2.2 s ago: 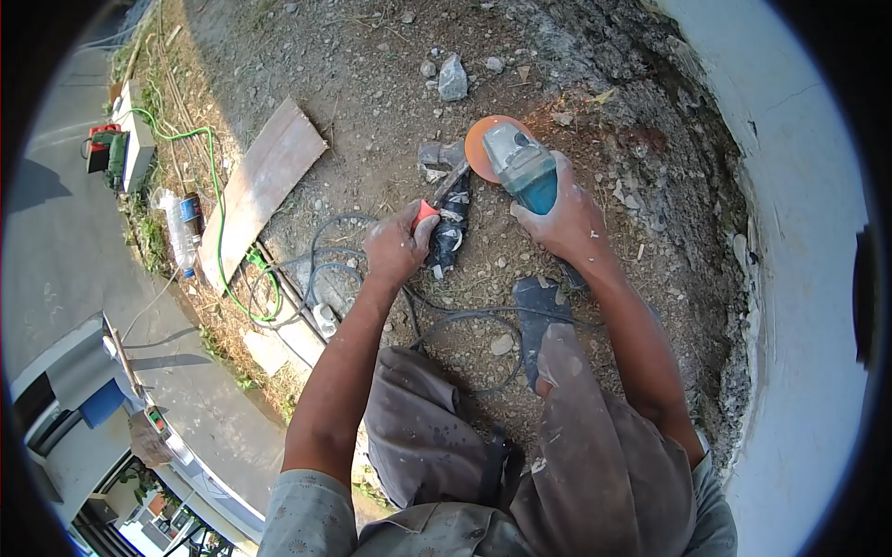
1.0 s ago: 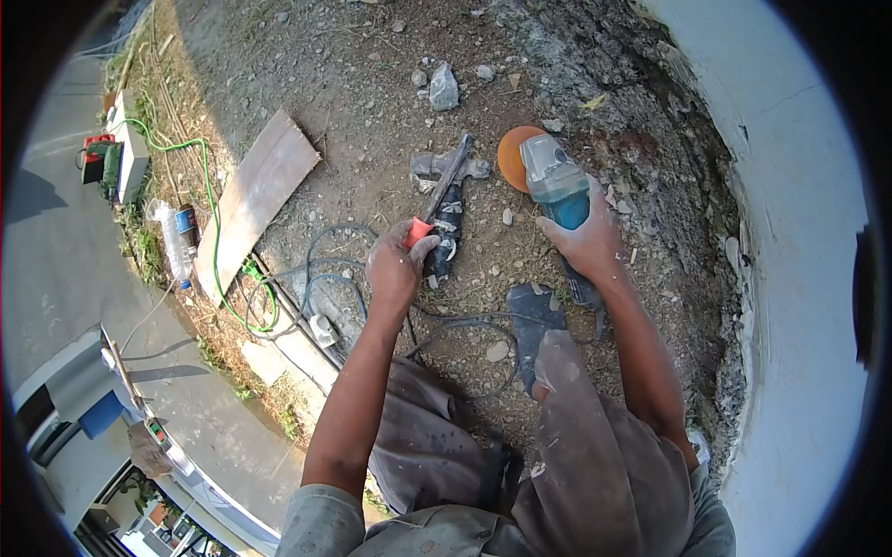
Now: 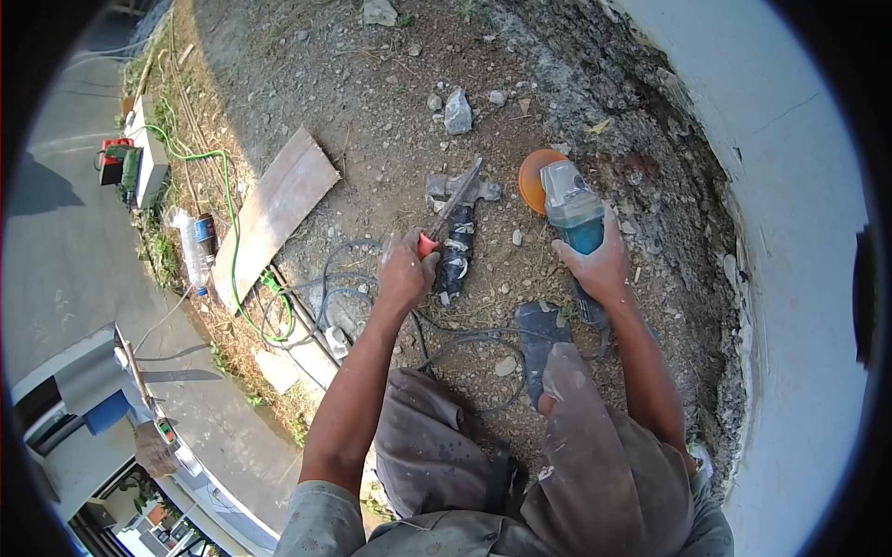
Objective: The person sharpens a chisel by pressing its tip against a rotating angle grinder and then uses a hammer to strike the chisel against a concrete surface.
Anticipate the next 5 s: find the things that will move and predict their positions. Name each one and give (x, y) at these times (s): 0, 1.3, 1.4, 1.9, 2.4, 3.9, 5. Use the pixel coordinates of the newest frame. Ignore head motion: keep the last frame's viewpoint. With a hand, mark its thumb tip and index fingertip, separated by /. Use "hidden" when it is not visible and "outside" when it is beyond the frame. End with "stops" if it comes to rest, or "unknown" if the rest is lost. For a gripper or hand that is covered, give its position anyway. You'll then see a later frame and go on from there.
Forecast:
red-handled metal chisel: (440, 221) (445, 222) (446, 224) (464, 213) (461, 218) (445, 224) (443, 223)
teal angle grinder with orange disc: (573, 207) (556, 201) (548, 198) (551, 179) (544, 146) (541, 185) (541, 184)
left hand: (432, 260)/(421, 236) (431, 258)/(427, 244) (432, 255)/(429, 243) (452, 242)/(448, 235) (445, 247)/(448, 246) (427, 252)/(430, 243) (426, 254)/(428, 241)
right hand: (559, 244)/(599, 200) (548, 240)/(585, 189) (542, 238)/(578, 186) (541, 229)/(552, 187) (546, 185)/(557, 157) (537, 222)/(560, 189) (542, 222)/(562, 187)

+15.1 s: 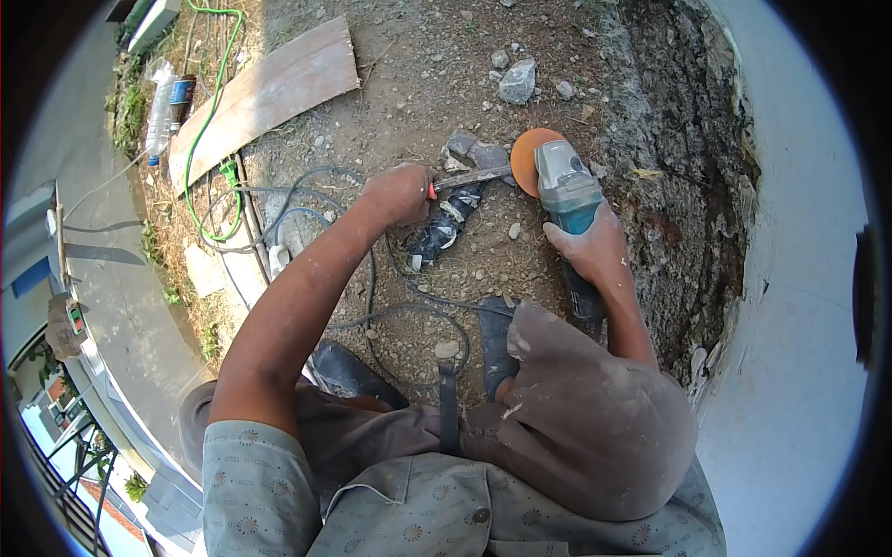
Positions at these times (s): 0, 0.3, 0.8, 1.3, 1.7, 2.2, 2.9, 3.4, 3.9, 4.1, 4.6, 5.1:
teal angle grinder with orange disc: (569, 189) (568, 191) (568, 194) (568, 194) (568, 193) (567, 195) (590, 193) (608, 234) (607, 286) (604, 274) (595, 252) (572, 218)
left hand: (416, 205)/(423, 195) (415, 201)/(423, 193) (417, 204)/(423, 195) (416, 199)/(422, 193) (415, 204)/(420, 195) (416, 204)/(422, 197) (425, 206)/(426, 195) (426, 205)/(421, 192) (444, 212)/(434, 199) (441, 203)/(428, 189) (434, 204)/(428, 195) (433, 197)/(429, 188)

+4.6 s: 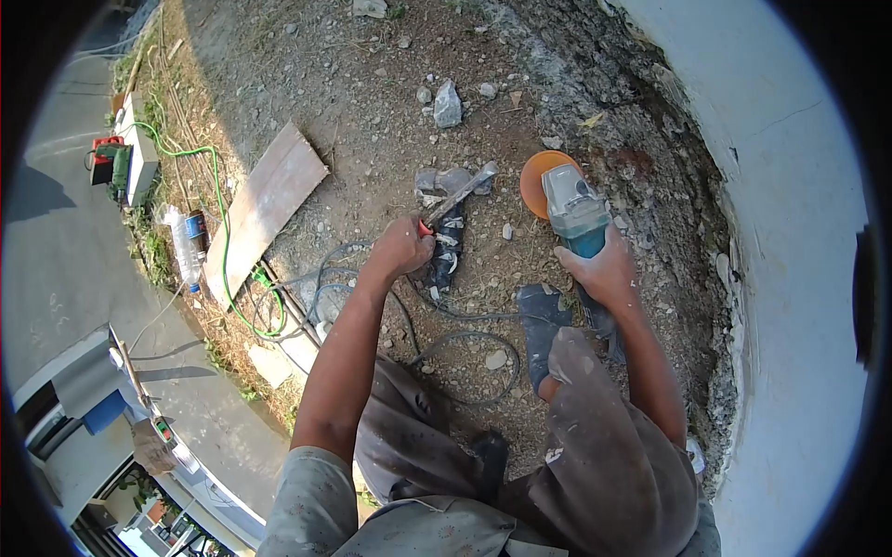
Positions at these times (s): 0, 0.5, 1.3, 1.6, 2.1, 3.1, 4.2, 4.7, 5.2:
teal angle grinder with orange disc: (577, 216) (542, 197) (529, 203) (528, 203) (531, 200) (531, 200) (536, 186) (534, 181) (549, 160)
right hand: (561, 252)/(594, 225) (532, 236)/(567, 200) (522, 243)/(555, 209) (524, 241)/(555, 206) (524, 238)/(553, 206) (524, 238)/(553, 205) (529, 222)/(553, 192) (529, 218)/(554, 188) (533, 199)/(563, 175)

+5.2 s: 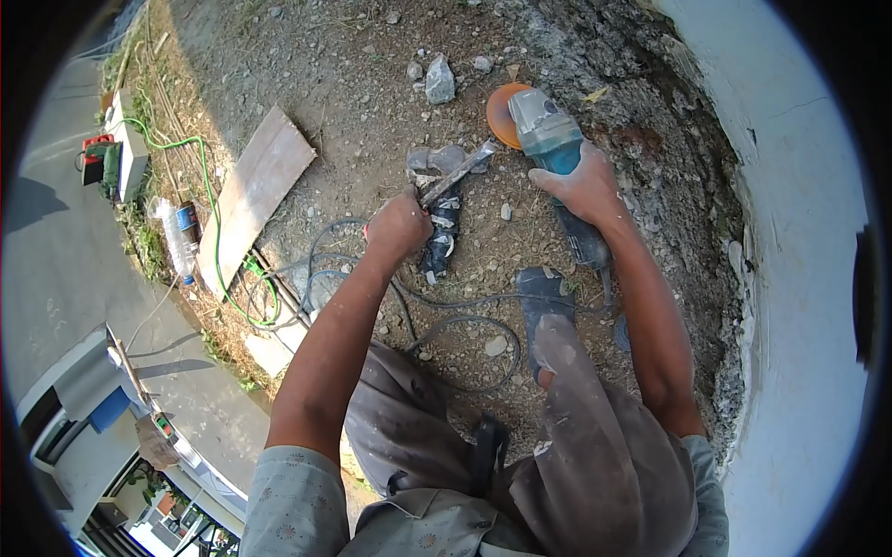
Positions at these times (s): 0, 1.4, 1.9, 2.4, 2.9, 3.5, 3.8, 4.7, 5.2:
teal angle grinder with orange disc: (549, 136) (528, 183) (533, 189) (538, 199) (537, 197) (534, 198) (535, 201) (533, 199) (532, 189)
right hand: (533, 177)/(564, 152) (519, 222)/(546, 188) (525, 229)/(548, 196) (530, 238)/(558, 206) (527, 239)/(560, 206) (526, 240)/(559, 207) (526, 241)/(558, 207) (526, 236)/(555, 202) (526, 232)/(549, 197)

